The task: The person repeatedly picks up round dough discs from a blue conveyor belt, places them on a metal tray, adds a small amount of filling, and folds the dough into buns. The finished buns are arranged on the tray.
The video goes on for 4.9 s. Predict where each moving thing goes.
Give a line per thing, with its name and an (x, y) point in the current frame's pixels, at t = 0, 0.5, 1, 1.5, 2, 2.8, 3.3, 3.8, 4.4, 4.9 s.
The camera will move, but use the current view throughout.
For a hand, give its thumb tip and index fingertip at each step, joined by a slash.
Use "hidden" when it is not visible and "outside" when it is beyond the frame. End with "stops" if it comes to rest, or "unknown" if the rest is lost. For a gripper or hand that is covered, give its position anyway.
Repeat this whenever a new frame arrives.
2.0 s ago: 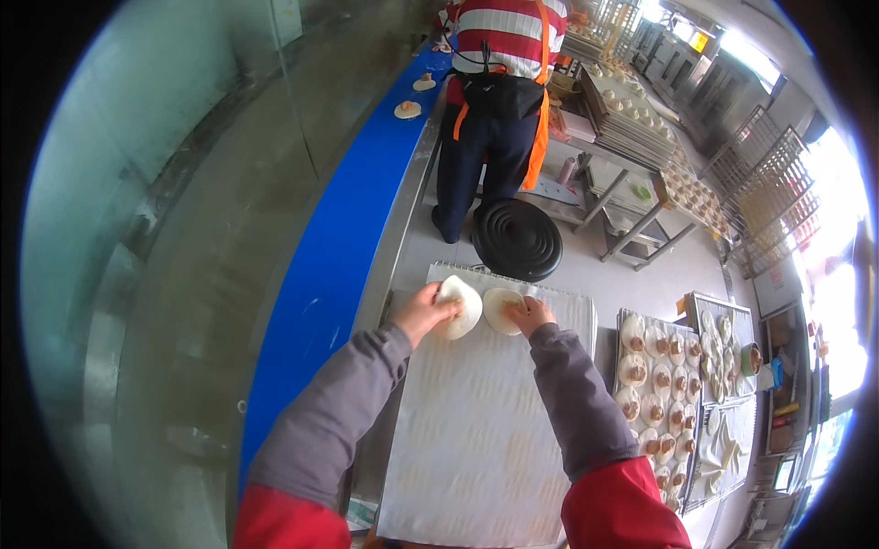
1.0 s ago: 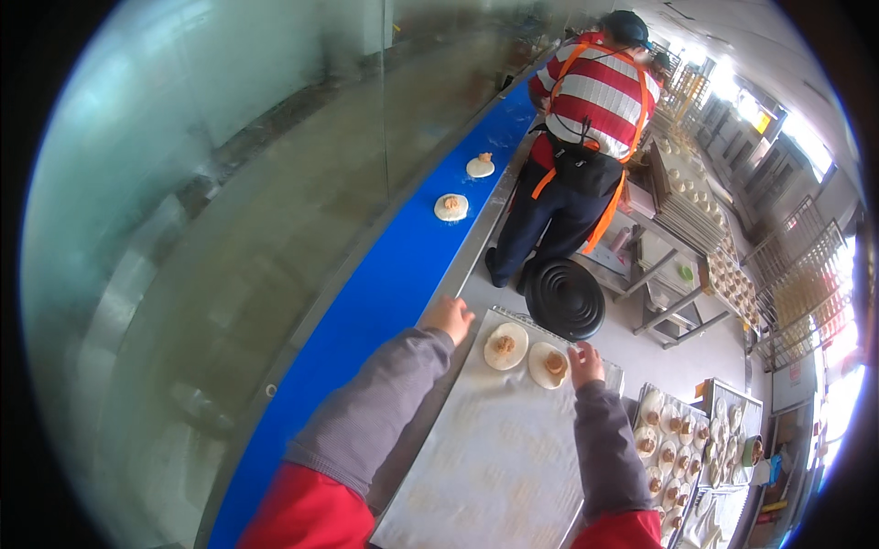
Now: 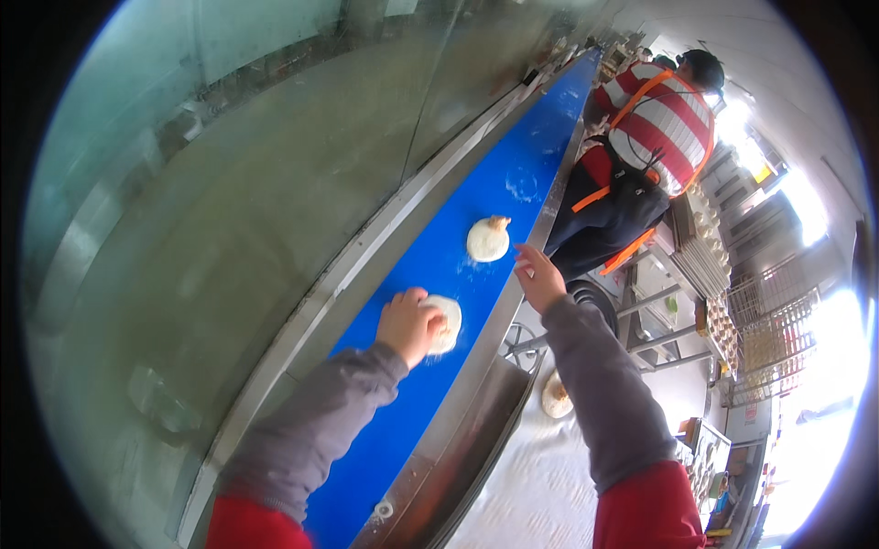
round dough disc with filling: (437, 324) (298, 427) (270, 513) outside outside (617, 548) (668, 446) (650, 438) (665, 442) (665, 442)
round dough disc with filling: (488, 239) (454, 298) (396, 379) (346, 467) (592, 455) (601, 421) stops
left hand: (439, 324)/(435, 317) (387, 418)/(389, 405) (338, 500)/(335, 488) (296, 548)/(276, 529) outside (527, 535)/(528, 520) (608, 476)/(606, 449) (522, 527)/(525, 521) (532, 397)/(535, 383) (539, 388)/(543, 372)
right hand: (517, 272)/(515, 249) (468, 280)/(464, 267) (405, 382)/(395, 362) (348, 471)/(344, 452) (597, 454)/(591, 442) (574, 495)/(569, 477) (626, 429)/(628, 417) (624, 416)/(628, 407) (592, 403)/(596, 387) (583, 410)/(590, 394)

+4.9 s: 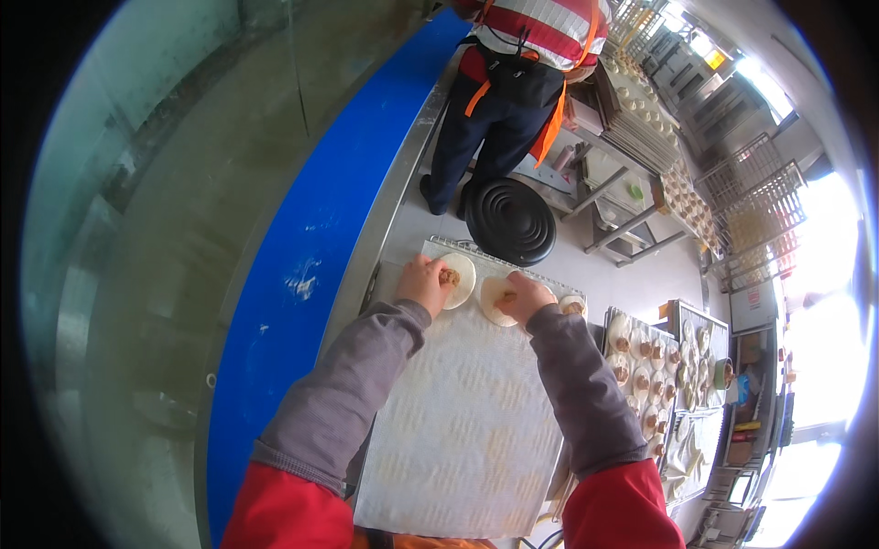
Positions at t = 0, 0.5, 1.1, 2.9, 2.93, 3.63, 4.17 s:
round dough disc with filling: (453, 280) (452, 284) (449, 274) (429, 282) stops
round dough disc with filling: (532, 311) (532, 311) (532, 311) (537, 315) (538, 314) (533, 300) (506, 306)
left hand: (444, 286)/(442, 269) (453, 291)/(437, 274) (441, 279)/(432, 250) (519, 355)/(528, 334) (519, 355)/(527, 333) (512, 363)/(522, 344) (487, 423)/(494, 393)
right hand: (498, 300)/(507, 283) (518, 301)/(522, 286) (513, 339)/(516, 319) (534, 326)/(534, 298) (533, 325)/(534, 299) (527, 295)/(527, 273) (535, 416)/(541, 392)

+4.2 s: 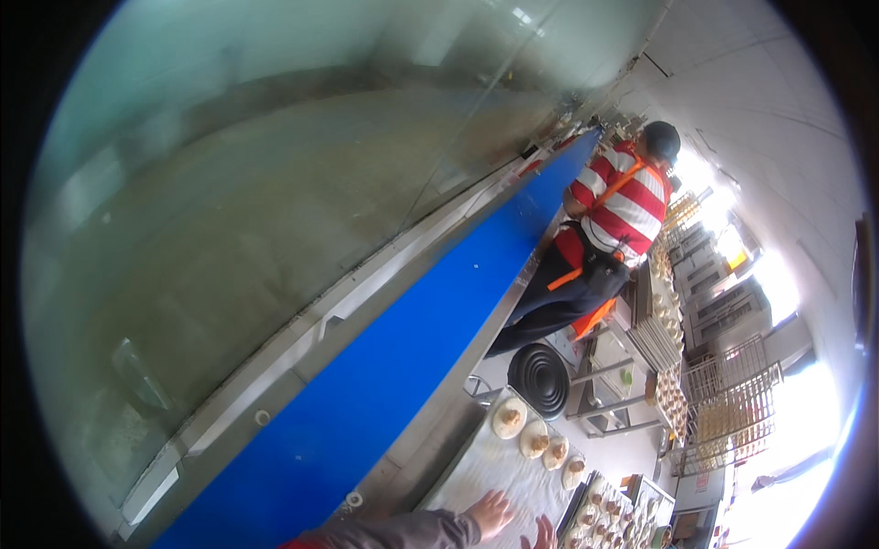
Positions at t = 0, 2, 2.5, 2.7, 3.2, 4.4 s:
left hand: (496, 531)/(508, 511) outside outside outside outside outside
right hand: (523, 535)/(535, 519) outside outside outside outside outside

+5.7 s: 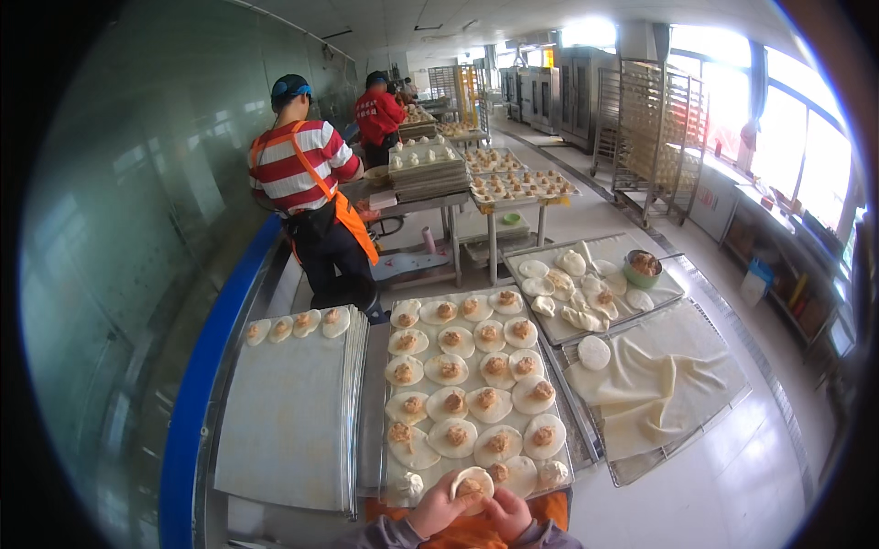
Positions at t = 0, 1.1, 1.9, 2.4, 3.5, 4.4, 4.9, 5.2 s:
filled dough disc / bun: (472, 489) (474, 509) (474, 521) (474, 526) (477, 506) (470, 512) (468, 506) (468, 505)
left hand: (478, 496)/(473, 475) (480, 505)/(479, 491) (481, 517)/(490, 503) (472, 518)/(483, 507) (477, 504)/(486, 486) (453, 484)/(479, 494) (456, 490)/(481, 490) (461, 493)/(481, 495)
right hand: (480, 501)/(478, 486) (492, 507)/(494, 497) (490, 514)/(486, 507) (488, 521)/(482, 507) (484, 507)/(485, 495) (480, 518)/(474, 500) stops

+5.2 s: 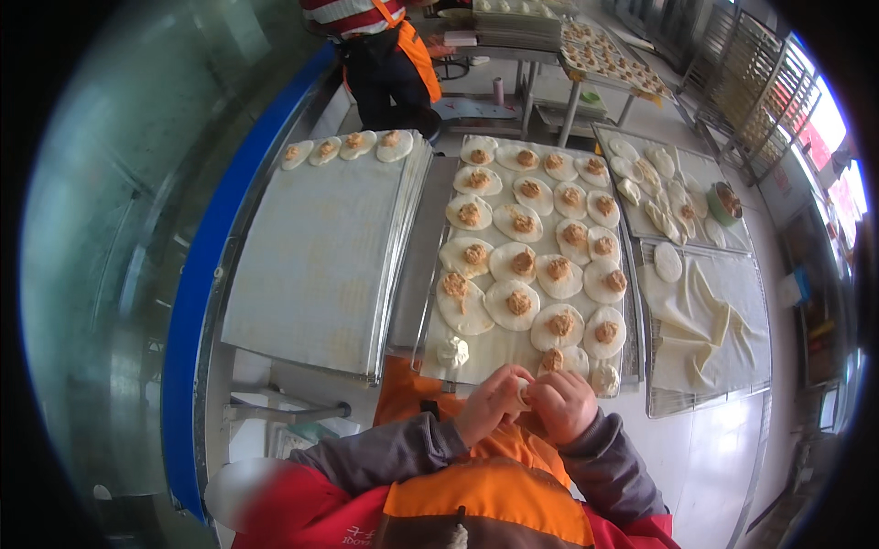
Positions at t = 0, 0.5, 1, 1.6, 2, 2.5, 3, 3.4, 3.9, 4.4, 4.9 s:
filled dough disc / bun: (521, 395) (506, 400) (503, 400) (499, 419) (498, 412) (495, 385) (499, 363) stops
filled dough disc / bun: (564, 364) (564, 364) (564, 364) (564, 364) (564, 364) (564, 364) (564, 364) (564, 364) (563, 377) (581, 373) (537, 393)
left hand: (515, 378)/(530, 384) (499, 363)/(518, 387) (499, 386)/(512, 383) (500, 376)/(516, 410) (492, 392)/(507, 397) (470, 383)/(488, 385) (459, 369)/(457, 338) (469, 376)/(468, 341) (556, 364)/(559, 357) (570, 391)/(586, 360) (550, 399)/(548, 364)
right hand: (526, 406)/(532, 387) (523, 409)/(524, 401) (519, 408)/(521, 396) (511, 422)/(512, 410) (505, 419)/(508, 412) (491, 408)/(496, 365) (497, 383)/(503, 349) (532, 377)/(539, 349) (572, 369)/(581, 354) (585, 366)/(590, 362) (559, 398)/(553, 377)

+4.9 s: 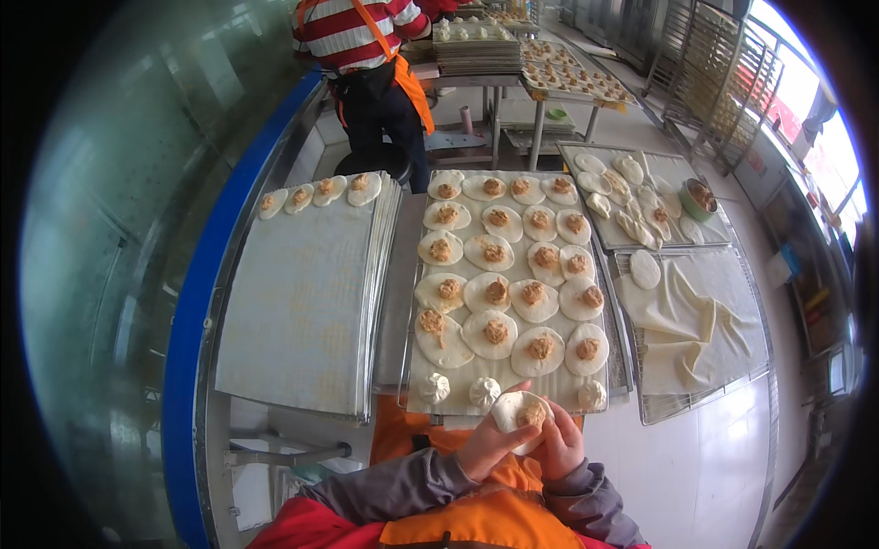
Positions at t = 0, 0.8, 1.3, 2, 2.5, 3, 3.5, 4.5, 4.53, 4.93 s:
filled dough disc / bun: (522, 417) (515, 441) (510, 456) (538, 451) (571, 456) (581, 482) (578, 492) (555, 494) (554, 493) (544, 491)
left hand: (532, 422)/(529, 387) (523, 452)/(527, 422) (515, 458)/(528, 436) (536, 456)/(541, 450) (569, 454)/(572, 443) (580, 482)/(581, 464) (567, 471)/(583, 471) (544, 472)/(561, 470) (542, 472)/(559, 470) (538, 485)/(549, 476)
right hand: (544, 420)/(537, 400) (530, 445)/(533, 432) (530, 447)/(527, 435) (541, 449)/(542, 439) (580, 452)/(574, 443) (589, 482)/(590, 476) (586, 487)/(588, 482) (567, 489)/(568, 485) stops

